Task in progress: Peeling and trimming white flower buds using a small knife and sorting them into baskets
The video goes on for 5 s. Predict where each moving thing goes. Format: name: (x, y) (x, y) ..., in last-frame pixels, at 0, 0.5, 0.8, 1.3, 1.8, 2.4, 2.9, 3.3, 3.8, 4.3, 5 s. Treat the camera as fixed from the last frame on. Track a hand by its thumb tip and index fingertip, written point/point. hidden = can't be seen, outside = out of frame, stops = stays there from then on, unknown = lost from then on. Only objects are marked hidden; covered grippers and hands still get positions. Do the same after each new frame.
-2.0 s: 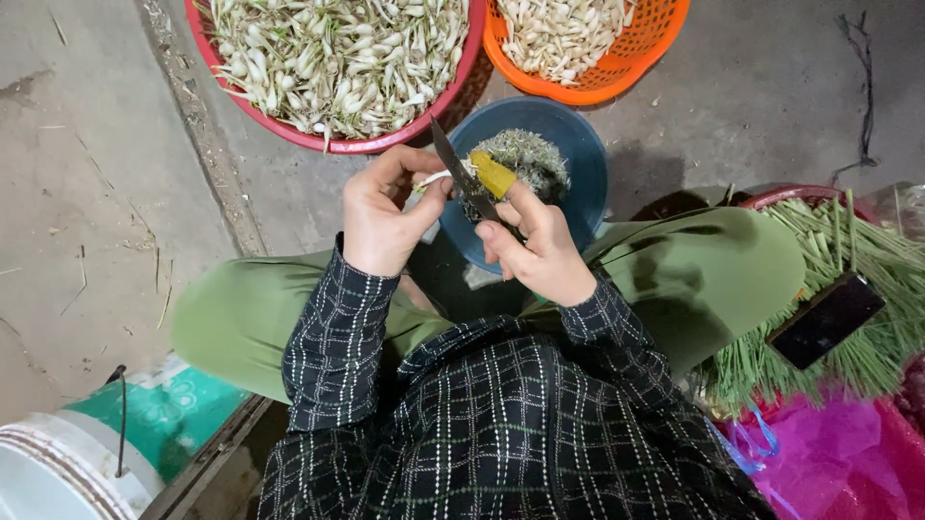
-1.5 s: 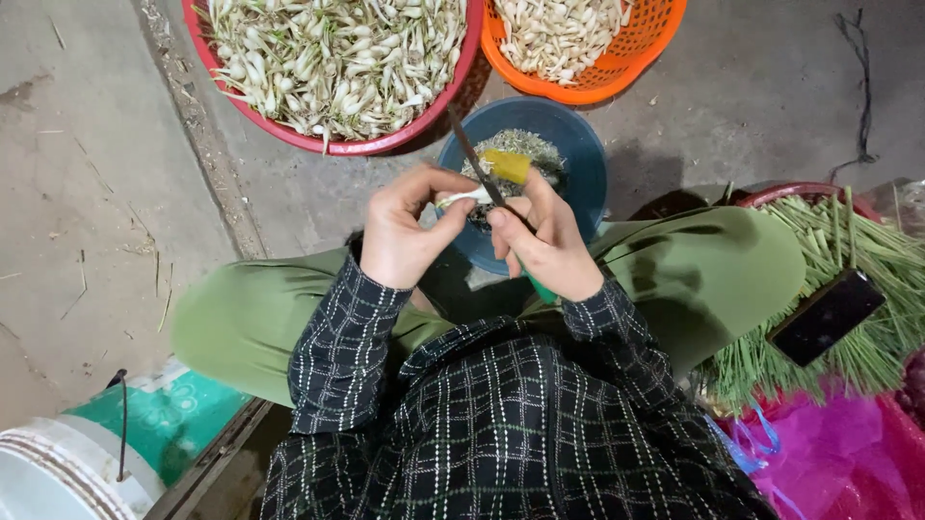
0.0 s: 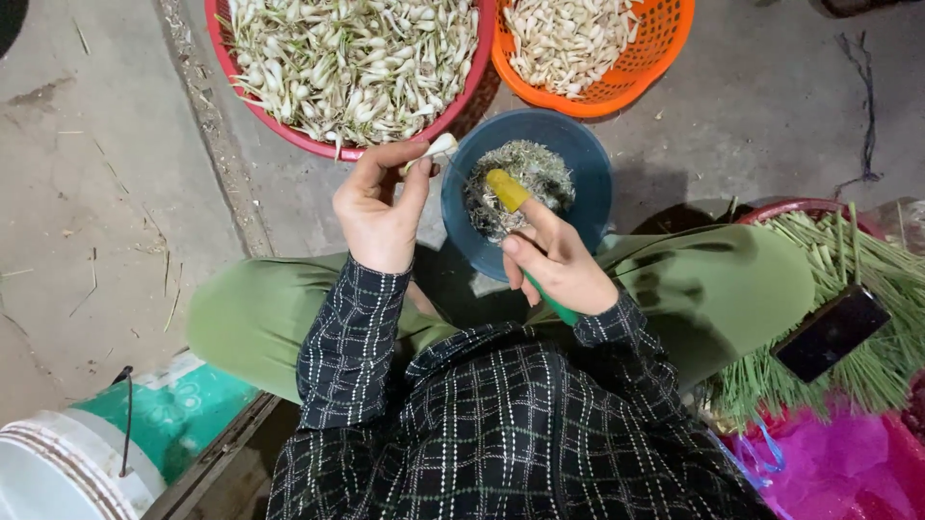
small knife with green handle: (517, 248) (512, 231) (506, 216) (518, 221) (503, 223) (508, 223) (515, 232) (541, 210) (524, 226) (522, 233) (509, 225)
white bud with thin stem: (438, 149) (461, 168) (473, 176) (482, 179) (479, 173) (485, 177) (488, 193) (462, 191) (457, 189) (446, 182) (433, 182)
small white bud: hidden hidden hidden hidden hidden hidden hidden (510, 186) (498, 188) (488, 190) (485, 170)
left hand: (428, 161)/(421, 147) (452, 175)/(448, 162) (461, 185)/(456, 170) (471, 184)/(470, 171) (463, 178)/(453, 155) (471, 184)/(456, 159) (479, 183)/(473, 164) (452, 168)/(460, 151) (487, 194)/(483, 183) (478, 180)/(482, 166) (466, 176)/(463, 168)
right hand: (505, 237)/(493, 199) (507, 228)/(503, 176) (503, 226)/(497, 185) (515, 211)/(508, 173) (502, 232)/(501, 174) (509, 232)/(501, 179) (515, 222)/(502, 174) (542, 209)/(521, 173) (524, 225)/(491, 189) (519, 222)/(504, 180) (507, 220)/(502, 169)

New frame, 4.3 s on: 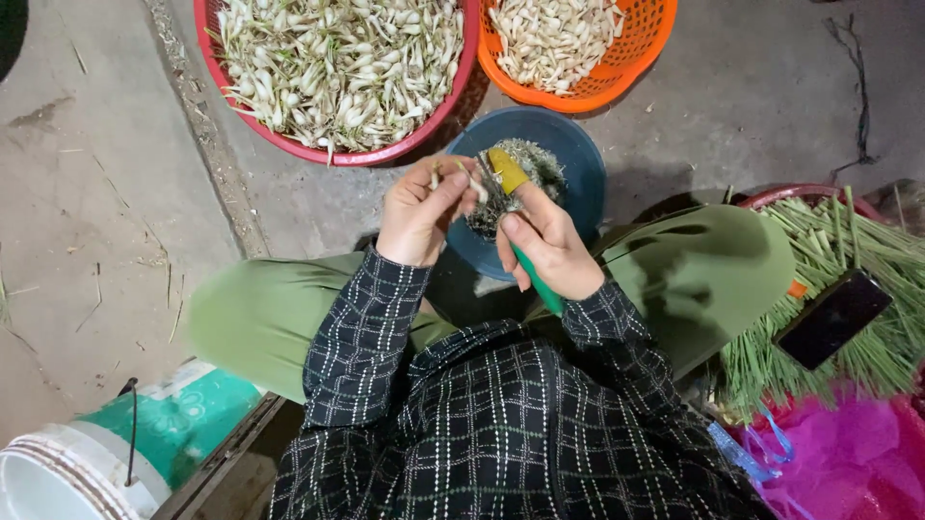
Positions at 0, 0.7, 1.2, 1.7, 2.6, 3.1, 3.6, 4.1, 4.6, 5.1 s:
small knife with green handle: (509, 227) (496, 219) (528, 206) (504, 221) (489, 208) (496, 221) (492, 224) (488, 207) (499, 220) (493, 205)
small white bud: (476, 186) (471, 166) stops
left hand: (464, 177)/(468, 163) (453, 174)/(449, 165) (450, 170)/(447, 164) (449, 167)/(445, 161) (439, 162)/(432, 159) (450, 167)/(441, 164) (452, 166)/(443, 165) (457, 170)/(448, 167) (450, 164)/(443, 161) (449, 166)/(441, 162)
right hand: (505, 215)/(489, 175) (494, 214)/(487, 165) (524, 183)/(511, 153) (502, 201)/(487, 178) (487, 215)/(483, 174) (494, 209)/(489, 166) (492, 214)/(484, 167) (487, 213)/(480, 170) (493, 209)/(487, 163) (490, 211)/(483, 170)

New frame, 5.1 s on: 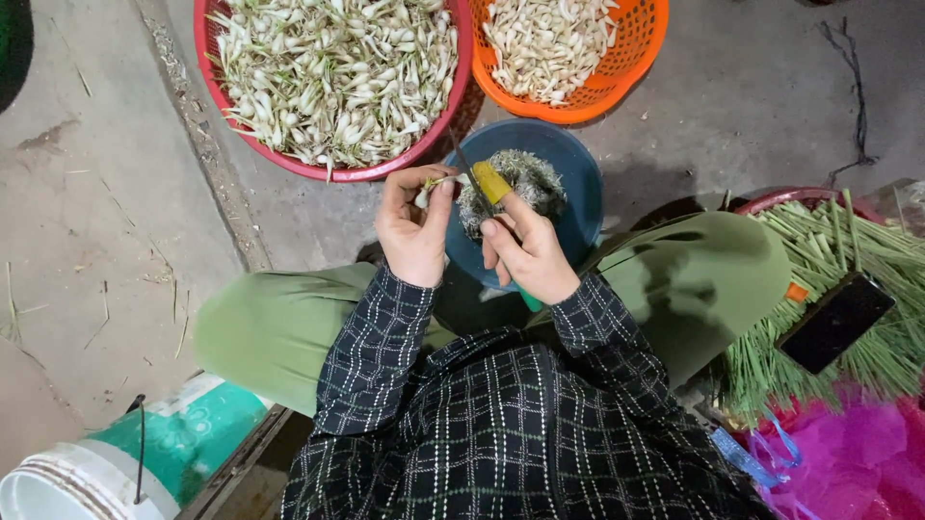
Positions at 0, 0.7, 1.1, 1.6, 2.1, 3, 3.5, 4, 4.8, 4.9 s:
small knife with green handle: (490, 217) (511, 220) (493, 230) (491, 232) (513, 214) (590, 197) (529, 236) (516, 228) (530, 231) (534, 230)
white bud with thin stem: (422, 196) (424, 191) hidden hidden hidden (541, 117) (500, 171) (491, 173) (499, 179) (498, 179)
left hand: (445, 180)/(437, 176) (445, 177)/(438, 175) (439, 174)/(436, 167) (444, 172)/(445, 162) (487, 178)/(494, 173) (544, 97)/(545, 72) (494, 175)/(496, 158) (483, 179)/(484, 162) stops
right hand: (486, 223)/(479, 183) (503, 201)/(497, 167) (489, 219)/(475, 177) (488, 218)/(475, 183) (509, 218)/(511, 174) (596, 184)/(592, 148) (527, 222)/(522, 175) (515, 227)/(513, 184) (530, 221)/(520, 182) (536, 215)/(523, 181)

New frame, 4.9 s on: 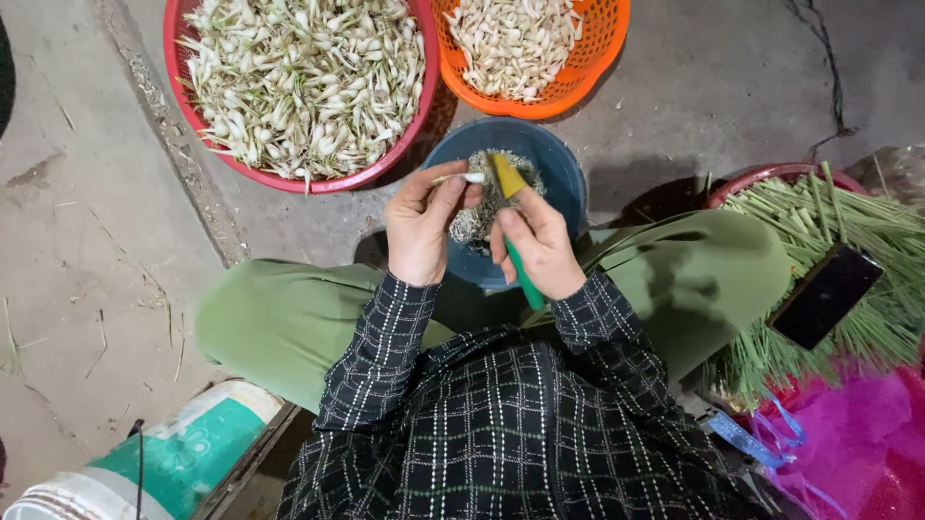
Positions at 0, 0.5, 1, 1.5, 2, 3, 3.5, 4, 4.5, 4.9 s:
small knife with green handle: (507, 225) (506, 216) (495, 216) (541, 191) (499, 214) (486, 224) (490, 220) (479, 243) stops
left hand: (457, 178)/(459, 163) (454, 175)/(460, 152) (474, 190)/(467, 197) (400, 76)/(415, 61) (336, 96)/(323, 85) (406, 201)/(426, 185) (434, 197)/(436, 180) (440, 201)/(435, 182) (440, 200)/(426, 186) (445, 203)/(430, 189)
right hand: (508, 211)/(492, 177) (505, 210)/(489, 176) (488, 220)/(486, 186) (539, 168)/(558, 125) (491, 183)/(494, 138) (487, 221)/(457, 184) (484, 217)/(470, 175) (477, 232)/(454, 191) (470, 233)/(450, 190) (469, 232)/(454, 191)

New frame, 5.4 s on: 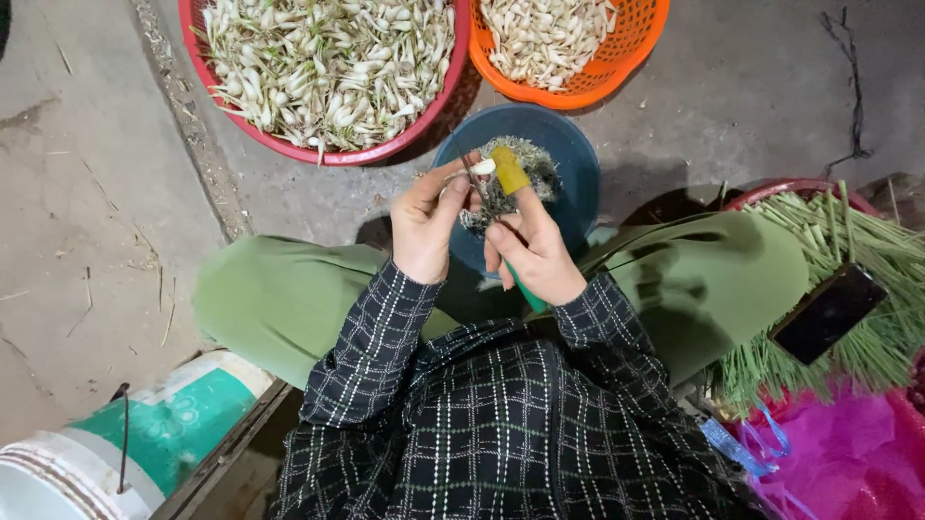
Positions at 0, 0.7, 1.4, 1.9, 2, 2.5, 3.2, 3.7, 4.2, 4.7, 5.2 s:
small knife with green handle: (491, 224) (511, 225) (496, 214) (497, 225) (500, 225) (511, 212) (507, 230) (496, 212) (496, 225) stops
plump white bud with stem: (478, 168) (476, 169) (467, 179) (465, 173) (469, 174) (473, 180) (472, 184) (477, 187) (471, 173) stops
left hand: (462, 176)/(468, 157) (452, 180)/(464, 157) (452, 176)/(459, 161) (469, 183)/(469, 155) (473, 185)/(471, 154) (466, 184)/(461, 167) (465, 189)/(464, 174) (472, 191)/(470, 175) (461, 179)/(463, 167) (464, 175)/(458, 161) (472, 182)/(462, 163)
right hand: (494, 227)/(494, 171) (507, 210)/(494, 172) (498, 219)/(486, 175) (495, 224)/(484, 175) (497, 222)/(483, 177) (507, 206)/(490, 169) (503, 220)/(489, 178) (497, 219)/(486, 181) (492, 225)/(485, 177) (498, 221)/(482, 177) (503, 216)/(484, 173)

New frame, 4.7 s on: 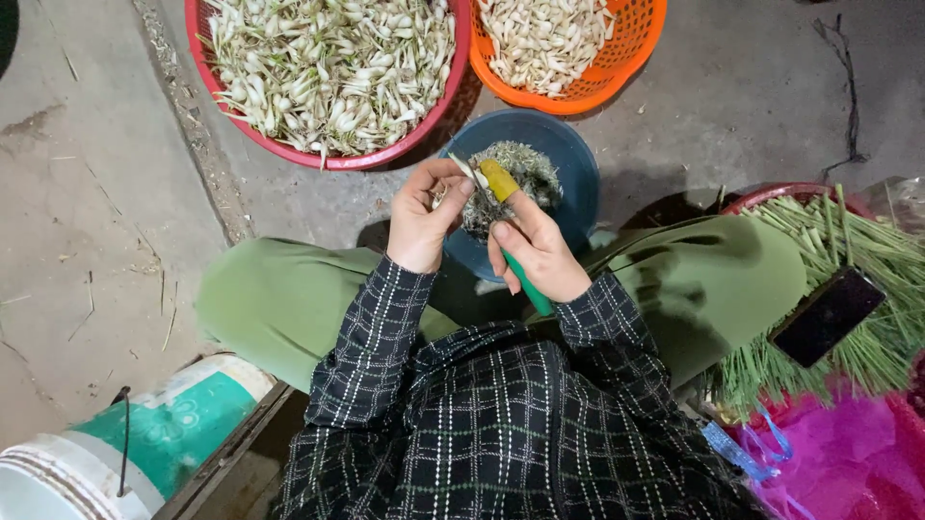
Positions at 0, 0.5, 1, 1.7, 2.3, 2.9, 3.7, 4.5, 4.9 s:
plump white bud with stem: (465, 169) (470, 171) (475, 179) (480, 188) (486, 189) (480, 193) (476, 200) (479, 196) (476, 186)
left hand: (467, 178)/(461, 164) (475, 185)/(464, 166) (476, 188)/(468, 171) (477, 189)/(472, 175) (482, 194)/(482, 181) (472, 193)/(473, 179) (470, 201)/(471, 182) (470, 202)/(474, 187) (478, 201)/(475, 186)

